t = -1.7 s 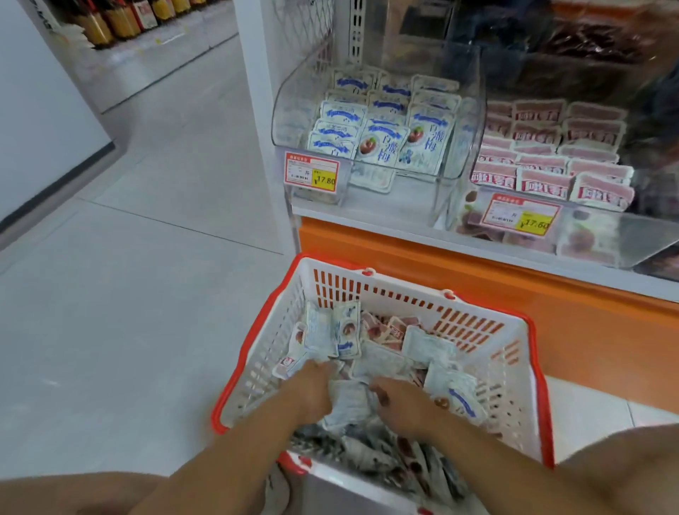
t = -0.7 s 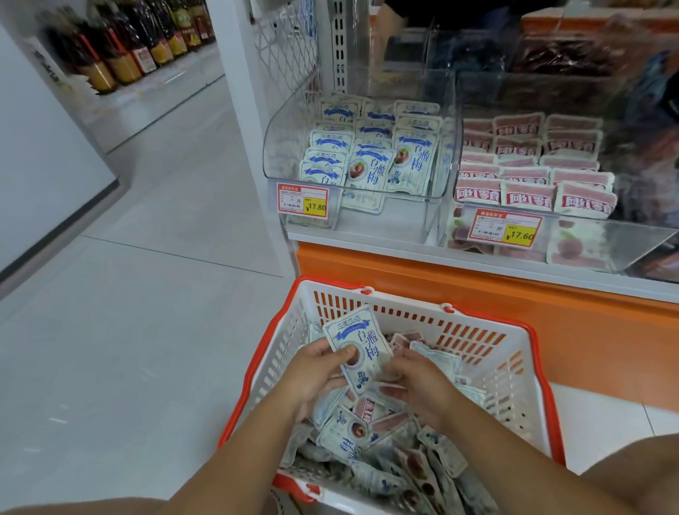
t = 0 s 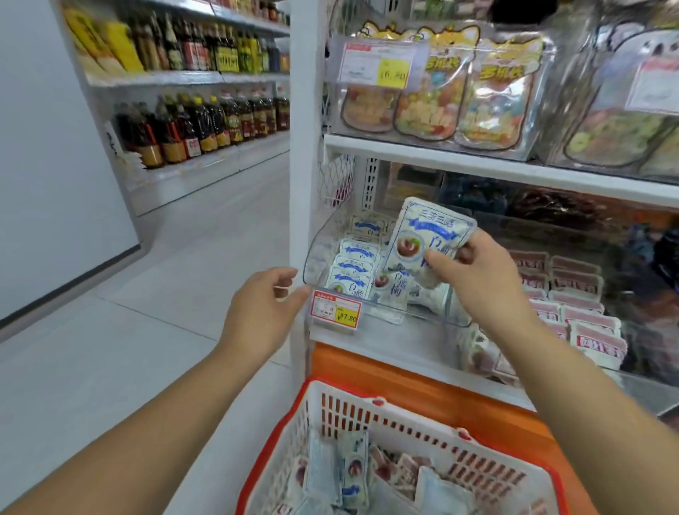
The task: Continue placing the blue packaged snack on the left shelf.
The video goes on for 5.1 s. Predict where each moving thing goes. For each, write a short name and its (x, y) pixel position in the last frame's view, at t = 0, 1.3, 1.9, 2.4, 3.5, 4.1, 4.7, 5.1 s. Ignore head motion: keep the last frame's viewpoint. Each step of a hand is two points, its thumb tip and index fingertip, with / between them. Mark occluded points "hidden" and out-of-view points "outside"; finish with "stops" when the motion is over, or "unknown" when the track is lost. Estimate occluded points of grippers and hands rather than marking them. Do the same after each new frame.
blue and white snack packet: (426, 241) (380, 307) stops
blue and white snack packet: (388, 499) (389, 507) outside (392, 477) (435, 273) (427, 288) stops
blue and white snack packet: (354, 467) (354, 467) (354, 467) (354, 467) (354, 467) (354, 467) (354, 467) (355, 451)
left hand: (306, 282)/(297, 268) outside/(359, 507) (373, 487)/(376, 499) (392, 479)/(392, 472) (319, 294)/(313, 263) (321, 297)/(316, 269) (349, 464)/(345, 442) (366, 470)/(359, 470)
right hand: (424, 252)/(428, 239) outside/(406, 489) outside/(383, 513) (402, 500)/(404, 489) (443, 256)/(450, 250) (432, 276)/(451, 261) (397, 457)/(385, 444) (412, 486)/(403, 467)

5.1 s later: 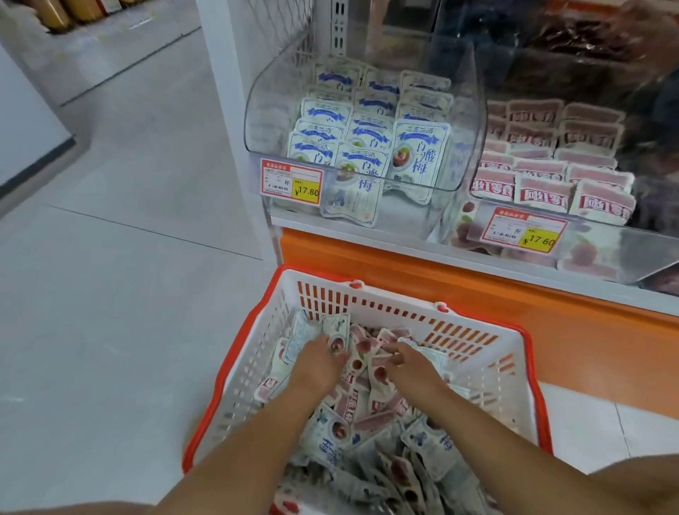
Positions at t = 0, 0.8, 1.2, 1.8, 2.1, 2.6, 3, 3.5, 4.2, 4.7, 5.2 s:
blue and white snack packet: (336, 336) (366, 374) (378, 355) (392, 295) (436, 72) (409, 180) (408, 193) stops
blue and white snack packet: (426, 356) (426, 356) (426, 356) (426, 356) (426, 356) (426, 356) (426, 356) (426, 356) (419, 363) (410, 362) (398, 355)
left hand: (347, 351)/(340, 351) (339, 373)/(367, 346) (380, 353)/(369, 345) (382, 280)/(382, 253) (282, 171)/(264, 126) (280, 183)/(272, 143) (284, 190)/(275, 142) (286, 211)/(277, 159) (363, 389)/(360, 361) (378, 356)/(376, 362) (382, 349)/(381, 332)
right hand: (391, 361)/(384, 345) (373, 354)/(367, 355) (383, 362)/(382, 346) (404, 258)/(411, 258) (450, 51)/(463, 49) (418, 157)/(427, 140) (439, 141)/(427, 140) (438, 120)/(406, 117) (418, 384)/(433, 367) (411, 371)/(429, 358) (437, 351)/(430, 326)

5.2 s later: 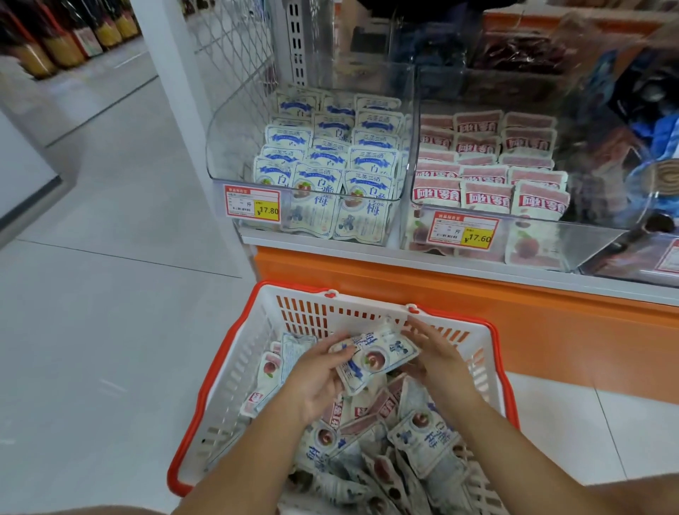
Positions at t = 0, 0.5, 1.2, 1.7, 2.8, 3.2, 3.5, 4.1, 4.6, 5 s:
blue and white snack packet: (373, 357) (360, 333) (315, 222) (300, 74) (292, 86) stops
blue and white snack packet: (296, 351) (296, 351) (296, 351) (296, 351) (296, 351) (302, 359) (304, 356) (322, 352) (324, 338) (323, 300)
left hand: (355, 352)/(354, 336) (349, 342)/(347, 333) (239, 178)/(237, 169) (217, 156)/(205, 164) (266, 290)/(262, 278) (313, 387)/(305, 345) (322, 390)/(313, 339) (314, 346)/(317, 342) (313, 340)/(317, 334) (308, 289)/(308, 289)
right hand: (408, 350)/(400, 326) (378, 344)/(371, 335) (310, 216)/(328, 213) (297, 81)/(304, 78) (329, 243)/(320, 230) (381, 370)/(369, 361) (379, 367)/(369, 358) (333, 346)/(331, 341) (328, 367)/(329, 351) (321, 304)/(316, 292)

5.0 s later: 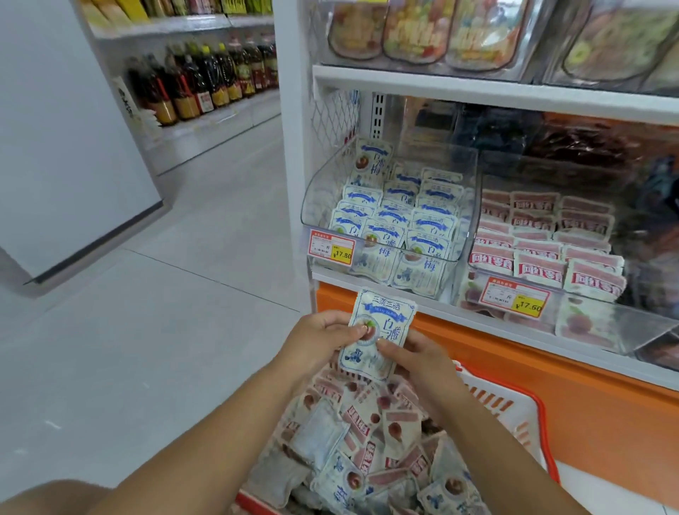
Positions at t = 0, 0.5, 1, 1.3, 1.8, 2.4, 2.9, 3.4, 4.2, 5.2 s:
blue and white snack packet: (377, 334) (385, 168) (359, 178) (358, 182) (362, 176) stops
blue and white snack packet: (319, 433) (319, 433) (319, 433) (319, 433) (319, 433) (331, 417) (358, 423) (378, 401) (364, 291) (344, 197)
left hand: (367, 322)/(365, 322) (310, 206)/(299, 201) (303, 206)/(302, 213) (302, 206)/(303, 211) (330, 287)/(296, 267) (333, 441)/(311, 395) (366, 416)/(357, 424) (365, 391)/(363, 391) (354, 260)/(359, 259) (306, 209)/(304, 208)
right hand: (377, 337)/(372, 326) (380, 172)/(399, 168) (362, 178)/(384, 181) (361, 172)/(381, 188) (382, 245)/(377, 235) (401, 417)/(393, 410) (363, 436)/(356, 398) (378, 393)/(370, 399) (369, 278)/(366, 265) (344, 191)/(370, 202)

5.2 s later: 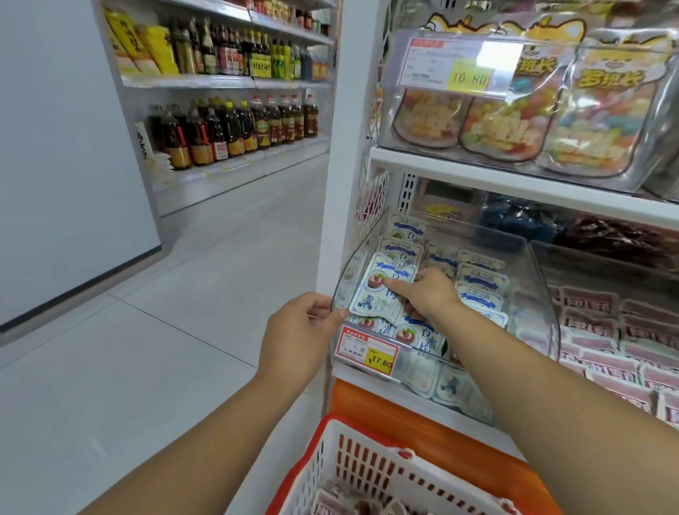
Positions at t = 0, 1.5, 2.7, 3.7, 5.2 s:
blue and white snack packet: (381, 288) (392, 279) stops
blue and white snack packet: hidden outside (474, 297) (377, 312) (377, 312)
left hand: (342, 306)/(339, 302) outside (349, 340)/(340, 324) (329, 396)/(324, 381) outside
right hand: (379, 277)/(408, 292) outside (468, 293)/(478, 285) (477, 377)/(480, 365) outside

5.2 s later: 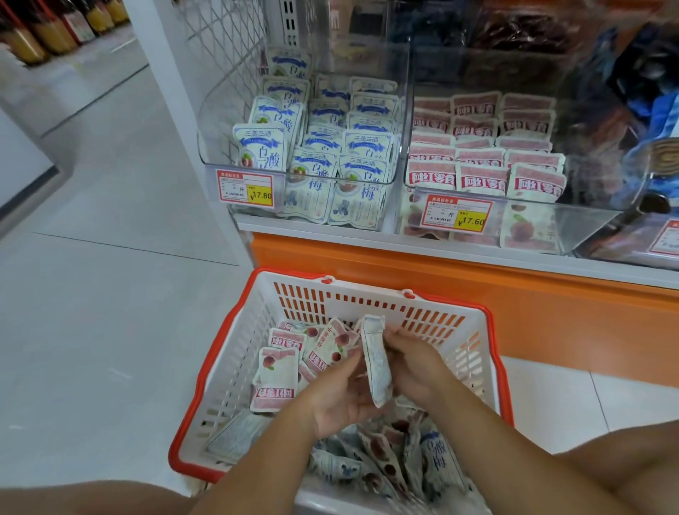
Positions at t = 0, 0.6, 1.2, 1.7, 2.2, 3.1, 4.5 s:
blue and white snack packet: (375, 359) (369, 336) (344, 333) (336, 321) (318, 70) (323, 94) (329, 101)
left hand: (371, 345)/(391, 365) (359, 349)/(362, 345) (342, 340)/(341, 334) (322, 315)/(327, 312) (202, 139)/(198, 132) (203, 141)/(202, 148) (367, 399)/(355, 383)
right hand: (383, 332)/(366, 328) (379, 329)/(368, 333) (362, 332)/(360, 325) (339, 321)/(340, 312) (312, 76)/(333, 79) (321, 83)/(350, 89) (413, 399)/(413, 359)

